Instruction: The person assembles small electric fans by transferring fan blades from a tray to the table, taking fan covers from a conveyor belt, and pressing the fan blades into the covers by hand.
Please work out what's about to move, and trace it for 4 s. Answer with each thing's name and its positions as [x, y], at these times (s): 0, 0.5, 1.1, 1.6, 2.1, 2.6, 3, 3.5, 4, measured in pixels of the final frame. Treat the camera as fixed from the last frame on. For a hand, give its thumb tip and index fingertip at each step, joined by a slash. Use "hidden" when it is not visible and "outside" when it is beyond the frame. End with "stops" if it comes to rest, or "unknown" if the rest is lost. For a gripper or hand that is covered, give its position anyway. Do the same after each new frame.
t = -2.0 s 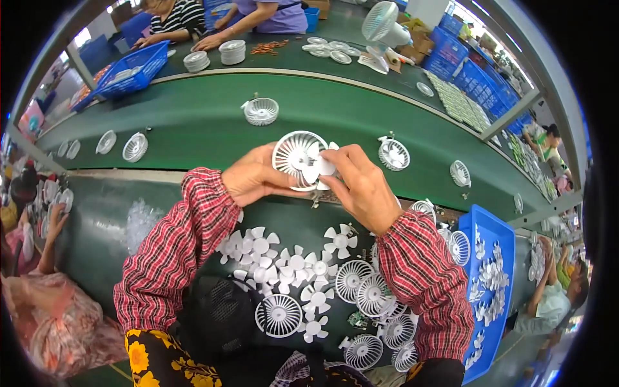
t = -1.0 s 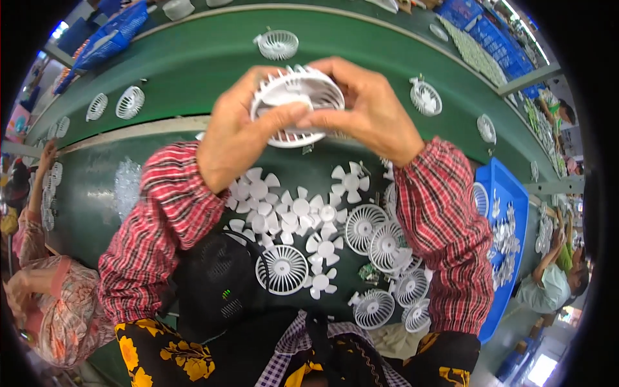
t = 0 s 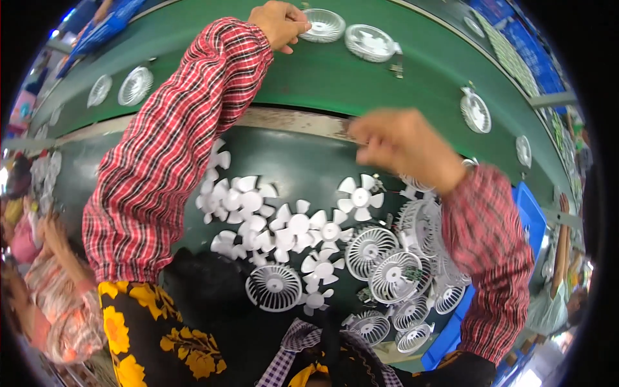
white round fan cover: [321, 25] [321, 25] [321, 25] [321, 25] [368, 40] [321, 77] [299, 137] [313, 125] [343, 75]
white fan blade: hidden hidden hidden [283, 172] [352, 188] [358, 79] [313, 106] [315, 101] [339, 64]
white fan blade: hidden [302, 228] [287, 159] stops
left hand: [312, 31]/[298, 33] [240, 90]/[236, 90] [256, 188]/[254, 174] [283, 151]/[288, 152] [353, 52]/[361, 21] [317, 94]/[330, 69] [312, 141]/[312, 95] [316, 133]/[310, 81] [341, 66]/[336, 38]
right hand: [363, 153]/[357, 131] [317, 224]/[317, 205] [314, 135]/[315, 122] [296, 202]/[276, 180] [382, 207]/[379, 172] [378, 105]/[383, 68] [324, 151]/[315, 110] [315, 149]/[341, 80] [338, 89]/[348, 58]

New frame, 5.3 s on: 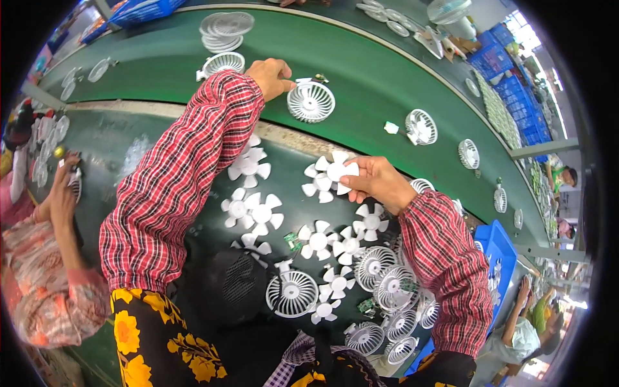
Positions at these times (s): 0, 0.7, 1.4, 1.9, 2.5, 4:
white round fan cover: [310, 101] [354, 111] [469, 173] [449, 183] [446, 170] [416, 172]
white fan blade: [339, 171] [357, 185] [394, 134] [383, 142] [389, 137] [383, 151]
left hand: [295, 86]/[284, 74] [333, 118]/[330, 87] [375, 93]/[380, 116] [385, 156]/[386, 117] [394, 159]/[392, 130] [377, 159]/[377, 134]
right hand: [339, 179]/[339, 175] [363, 198]/[351, 183] [388, 152]/[396, 125] [377, 164]/[382, 138] [384, 162]/[390, 136] [380, 173]/[376, 151]

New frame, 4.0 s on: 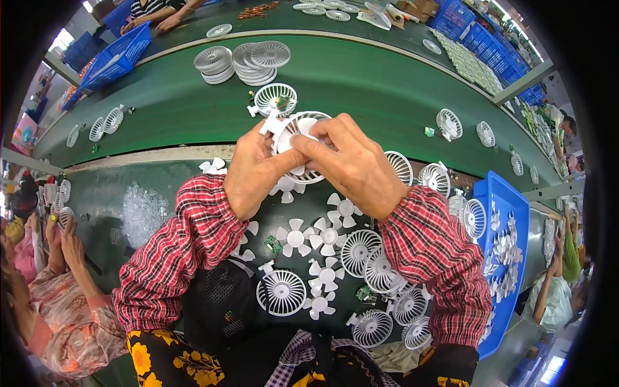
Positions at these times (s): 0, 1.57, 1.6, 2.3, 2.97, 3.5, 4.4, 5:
white round fan cover: [305, 147] [346, 123] [349, 117] [437, 120] stops
white fan blade: [302, 140] [345, 117] [347, 113] [437, 120] stops
white round fan cover: [276, 100] [276, 100] [276, 100] [276, 100] [349, 107] [315, 128] [292, 148] [308, 103]
white fan blade: [326, 275] [326, 275] [326, 275] hidden hidden [341, 206] [294, 139] [309, 95]
left hand: [309, 149]/[308, 126] [346, 113]/[334, 105] [350, 112]/[336, 104] [271, 228]/[271, 213] [339, 117]/[351, 90] [314, 135]/[319, 117] [308, 145]/[293, 119] [316, 101]/[310, 72]
right hand: [324, 161]/[306, 142] [343, 125]/[345, 110] [346, 122]/[348, 108] [334, 286]/[331, 278] [323, 292]/[316, 280] [356, 223]/[351, 189] [322, 151]/[332, 95] [314, 112]/[321, 84]

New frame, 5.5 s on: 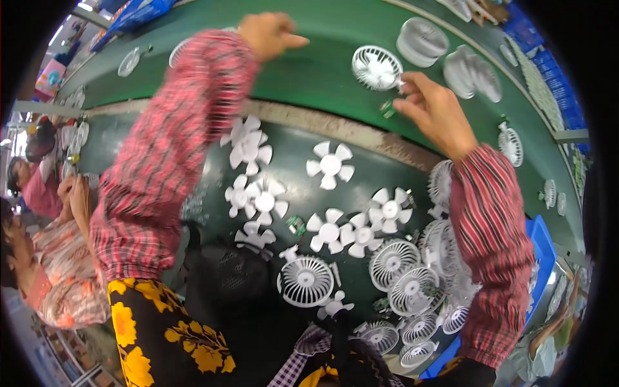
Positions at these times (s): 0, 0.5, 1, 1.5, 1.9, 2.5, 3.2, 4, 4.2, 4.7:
white round fan cover: [167, 60] [167, 60] [167, 60] [260, 52] [295, 79] [309, 128] [348, 84] [455, 107] [468, 111] [468, 111]
white fan blade: [266, 201] [265, 184] [290, 184] [298, 196] [344, 101] [319, 107] [344, 63] [453, 101] [468, 110] [468, 110]
white fan blade: [254, 238] [254, 238] [254, 238] [254, 238] [254, 238] [254, 238] [254, 238] [254, 238] [251, 235] [244, 230]
left hand: [303, 40]/[288, 28] [249, 196]/[244, 166] [245, 167]/[241, 161] [259, 62]/[250, 34] [305, 84]/[316, 74] [323, 121]/[323, 91] [363, 84]/[362, 56] [282, 64]/[284, 53] [237, 260]/[253, 207] [203, 275]/[206, 257]
right hand: [396, 102]/[403, 82] [293, 217]/[280, 207] [306, 189]/[301, 180] [307, 207]/[302, 190] [354, 125]/[354, 90] [330, 145]/[318, 107] [352, 92]/[366, 62] [351, 287]/[340, 269] [302, 258]/[287, 240] [261, 236]/[250, 226]

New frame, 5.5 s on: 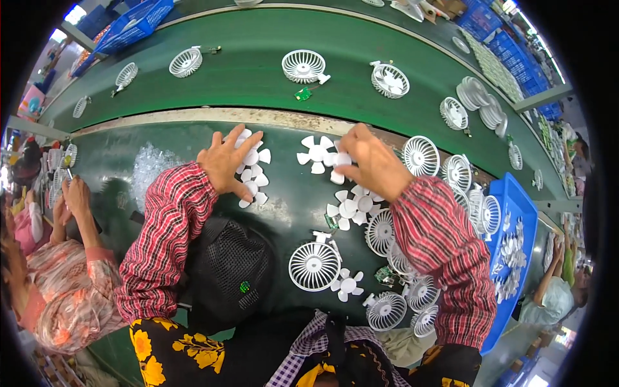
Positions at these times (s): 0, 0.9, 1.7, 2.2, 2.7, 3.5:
bunch of white fan blades: hidden [332, 182] [302, 170] [294, 158] [359, 126] hidden
left hand: [243, 199]/[260, 134] [304, 200]/[321, 148] [290, 176]/[284, 135] [303, 179]/[293, 138] [355, 146]/[354, 108] unknown
right hand: [342, 170]/[343, 149] [363, 228]/[348, 160] [338, 199]/[335, 151] [305, 185]/[303, 145] [355, 167]/[359, 116] unknown

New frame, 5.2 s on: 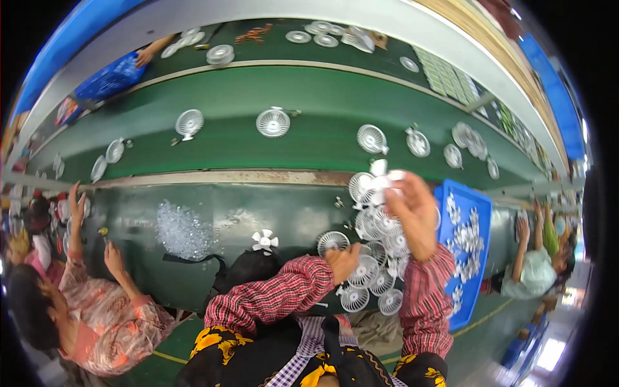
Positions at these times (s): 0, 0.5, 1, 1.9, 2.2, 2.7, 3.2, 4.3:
white round fan cover: [273, 122] [269, 122] [335, 127] hidden hidden hidden hidden hidden
bunch of white fan blades: [466, 240] [466, 240] [466, 240] [466, 240] [467, 237] [471, 234] [496, 233] [267, 230]
left hand: [351, 259]/[352, 246] [275, 142]/[275, 136] [311, 161]/[313, 155] [440, 220]/[454, 184] [460, 230]/[467, 200] [473, 238]/[472, 223] [496, 248]/[497, 212] [259, 196]/[250, 178]

